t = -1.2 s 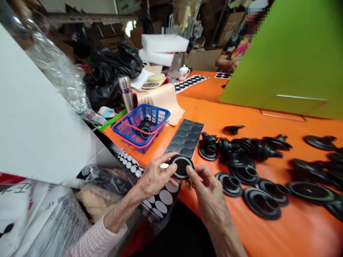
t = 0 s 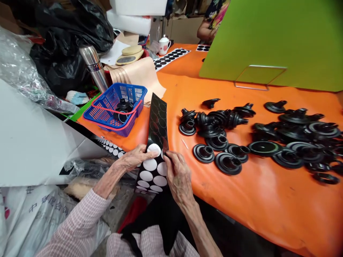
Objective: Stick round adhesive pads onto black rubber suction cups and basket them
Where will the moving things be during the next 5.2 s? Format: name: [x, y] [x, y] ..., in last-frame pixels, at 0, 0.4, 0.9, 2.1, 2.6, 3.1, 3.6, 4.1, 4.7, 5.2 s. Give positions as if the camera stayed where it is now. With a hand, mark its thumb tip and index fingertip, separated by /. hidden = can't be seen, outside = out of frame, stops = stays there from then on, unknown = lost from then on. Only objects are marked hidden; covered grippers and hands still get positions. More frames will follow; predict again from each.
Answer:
black adhesive pad sheet: [155, 146] [156, 140] [155, 143] [155, 143] [155, 143] [155, 143] [155, 143] [154, 148] [157, 147] [161, 141]
black rubber suction cup: [204, 152] [204, 152] [211, 154] [193, 167] [189, 166] [180, 162] [129, 90] [127, 96] stops
round black adhesive pad: hidden [171, 159] [235, 176] [195, 167] [192, 167] [182, 163] [120, 76] hidden hidden hidden
round black adhesive pad: hidden hidden hidden hidden hidden hidden hidden hidden [155, 142] [169, 157]
left hand: [161, 153]/[154, 158] [167, 153]/[161, 157] [211, 155]/[213, 147] [195, 173]/[201, 159] [195, 167]/[196, 158] [187, 164]/[185, 155] [120, 96]/[123, 98] [151, 145]/[147, 147] [155, 148]/[156, 146] [172, 152]/[166, 156]
right hand: [169, 156]/[164, 153] [175, 165]/[171, 159] [249, 182]/[241, 186] [207, 170]/[203, 173] [203, 168]/[200, 172] [193, 167]/[195, 165] [144, 84]/[147, 91] [160, 151]/[159, 143] [156, 142]/[155, 139] [174, 164]/[170, 156]

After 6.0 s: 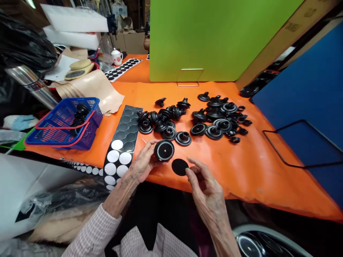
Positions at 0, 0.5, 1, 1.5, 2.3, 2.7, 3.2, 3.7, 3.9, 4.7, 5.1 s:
black adhesive pad sheet: [122, 145] [122, 145] [122, 145] [122, 145] [122, 145] [116, 153] [118, 150] [122, 149] [121, 144] stops
black rubber suction cup: [165, 150] [150, 159] [151, 162] [151, 162] [117, 138] [67, 115] hidden hidden hidden hidden hidden
black rubber suction cup: [161, 126] [161, 126] [161, 126] [161, 126] [161, 126] [161, 126] [161, 126] [161, 126] [161, 126] [162, 125] [149, 146]
round black adhesive pad: [180, 167] [157, 162] [153, 162] [151, 162] [117, 138] [64, 114] hidden hidden hidden hidden hidden
round black adhesive pad: hidden hidden hidden hidden hidden hidden [129, 149] [135, 143] [142, 147] [175, 160] [168, 168]
left hand: [160, 143]/[161, 144] [149, 166]/[153, 152] [148, 169]/[154, 154] [148, 162]/[153, 155] [102, 132]/[110, 125] [109, 152]/[105, 146] [120, 148]/[123, 142] [122, 144]/[123, 141] [122, 141]/[118, 141] [169, 136]/[171, 131] [147, 139]/[148, 141]
right hand: [187, 170]/[187, 164] [162, 161]/[162, 165] [158, 161]/[157, 166] [157, 162]/[157, 166] [107, 134]/[115, 138] [119, 144]/[121, 141] [125, 152]/[128, 147] [139, 144]/[135, 147] [146, 147]/[142, 150] [181, 161]/[178, 161] [174, 167]/[174, 170]

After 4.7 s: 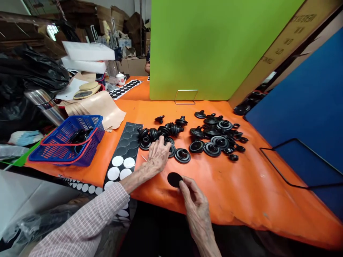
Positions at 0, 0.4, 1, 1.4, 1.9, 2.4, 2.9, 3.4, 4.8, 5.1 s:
black adhesive pad sheet: [123, 158] [123, 158] [123, 158] [123, 158] [123, 158] [123, 158] [123, 158] [123, 158] [118, 165] [120, 167]
black rubber suction cup: [162, 141] [149, 163] [147, 177] [148, 180] [148, 180] [146, 180] [139, 181] hidden hidden hidden
round black adhesive pad: [175, 179] [168, 188] [154, 181] [149, 180] [147, 180] [145, 180] [137, 181] hidden hidden hidden
round black adhesive pad: hidden hidden hidden hidden hidden hidden hidden hidden [121, 151] [131, 148]
left hand: [168, 153]/[170, 148] [147, 156]/[148, 158] [144, 178]/[148, 169] [145, 185]/[150, 170] [145, 186]/[150, 172] [144, 181]/[148, 172] [134, 178]/[140, 171] [84, 151]/[88, 149] [118, 156]/[122, 152] [117, 155]/[117, 152]
right hand: [181, 180]/[178, 179] [174, 187]/[174, 189] [159, 181]/[163, 181] [158, 178]/[157, 183] [155, 179]/[154, 183] [153, 179]/[154, 184] [143, 178]/[147, 179] [105, 136]/[107, 138] [119, 152]/[122, 152] [133, 148]/[131, 154]

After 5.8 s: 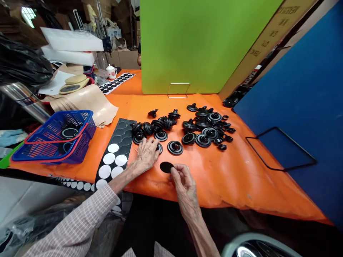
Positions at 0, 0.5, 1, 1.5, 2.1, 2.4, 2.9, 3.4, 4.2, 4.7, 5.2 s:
black adhesive pad sheet: [115, 157] [115, 157] [115, 157] [115, 157] [115, 157] [115, 157] [115, 157] [112, 163] [109, 160] stops
black rubber suction cup: [157, 148] [148, 161] [146, 170] [147, 171] [143, 172] [137, 171] [46, 122] hidden hidden hidden hidden
black rubber suction cup: [139, 138] [139, 138] [139, 138] [139, 138] [139, 138] [139, 138] [139, 138] [139, 138] [139, 138] [142, 140] [147, 152]
round black adhesive pad: [167, 167] [161, 174] [147, 171] [146, 171] [141, 172] [134, 171] [39, 119] hidden hidden hidden hidden
round black adhesive pad: hidden hidden hidden hidden hidden hidden hidden [125, 151] [137, 154] [150, 156] [162, 169]
left hand: [161, 150]/[161, 144] [147, 159]/[149, 159] [144, 175]/[147, 161] [144, 176]/[146, 163] [140, 171]/[139, 164] [135, 173]/[135, 166] [54, 127]/[58, 122] [119, 152]/[119, 152] [116, 150]/[110, 148] [148, 144]/[145, 140] [144, 145]/[140, 147]
right hand: [172, 168]/[172, 171] [167, 175]/[167, 167] [154, 170]/[155, 176] [153, 170]/[153, 175] [147, 171]/[148, 174] [141, 171]/[147, 172] [81, 123]/[86, 123] [123, 161]/[123, 154] [140, 154]/[135, 156] [156, 158]/[156, 161] [169, 169]/[167, 172]

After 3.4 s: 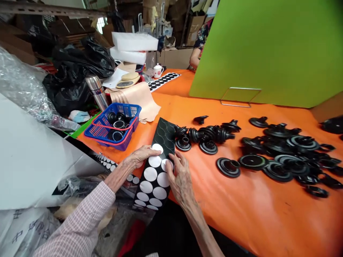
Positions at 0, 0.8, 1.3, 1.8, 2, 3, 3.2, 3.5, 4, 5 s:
black adhesive pad sheet: [158, 161] [167, 160] [167, 160] [167, 160] [167, 160] [167, 160] [167, 160] [167, 160] [167, 160] [153, 163]
black rubber suction cup: [183, 143] [183, 143] [187, 145] [192, 160] [190, 171] [190, 182] [190, 182] [187, 180] [175, 172] hidden
round black adhesive pad: [169, 153] [185, 161] [203, 168] [219, 190] [212, 188] [192, 183] [192, 183] [189, 181] [174, 172] hidden
left hand: [165, 152]/[162, 152] [163, 149]/[155, 145] [200, 153]/[195, 147] [196, 153]/[189, 153] [195, 166]/[193, 168] [192, 191]/[196, 175] [194, 191]/[197, 176] [194, 184]/[193, 173] [175, 170]/[176, 162] [156, 148]/[151, 143]
right hand: [167, 162]/[166, 155] [190, 161]/[181, 162] [213, 173]/[208, 176] [232, 194]/[224, 195] [226, 190]/[218, 191] [204, 186]/[200, 190] [204, 186]/[201, 190] [200, 186]/[198, 189] [179, 170]/[180, 174] [189, 170]/[187, 160]

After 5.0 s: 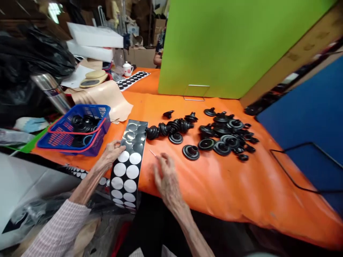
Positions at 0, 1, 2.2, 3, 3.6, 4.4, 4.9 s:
black rubber suction cup: [191, 152] [191, 152] [182, 155] [169, 174] [170, 176] [166, 176] [161, 174]
round black adhesive pad: hidden [126, 148] [207, 182] [178, 178] [171, 176] [167, 177] [163, 174]
left hand: [131, 148]/[126, 143] [124, 150]/[124, 153] [186, 157]/[186, 154] [172, 181]/[173, 167] [171, 183]/[174, 168] [168, 177]/[167, 169] [165, 174]/[164, 167]
right hand: [161, 163]/[159, 154] [126, 149]/[127, 147] [218, 185]/[211, 185] [186, 177]/[184, 182] [180, 176]/[177, 181] [174, 178]/[173, 181] [170, 173]/[171, 176]

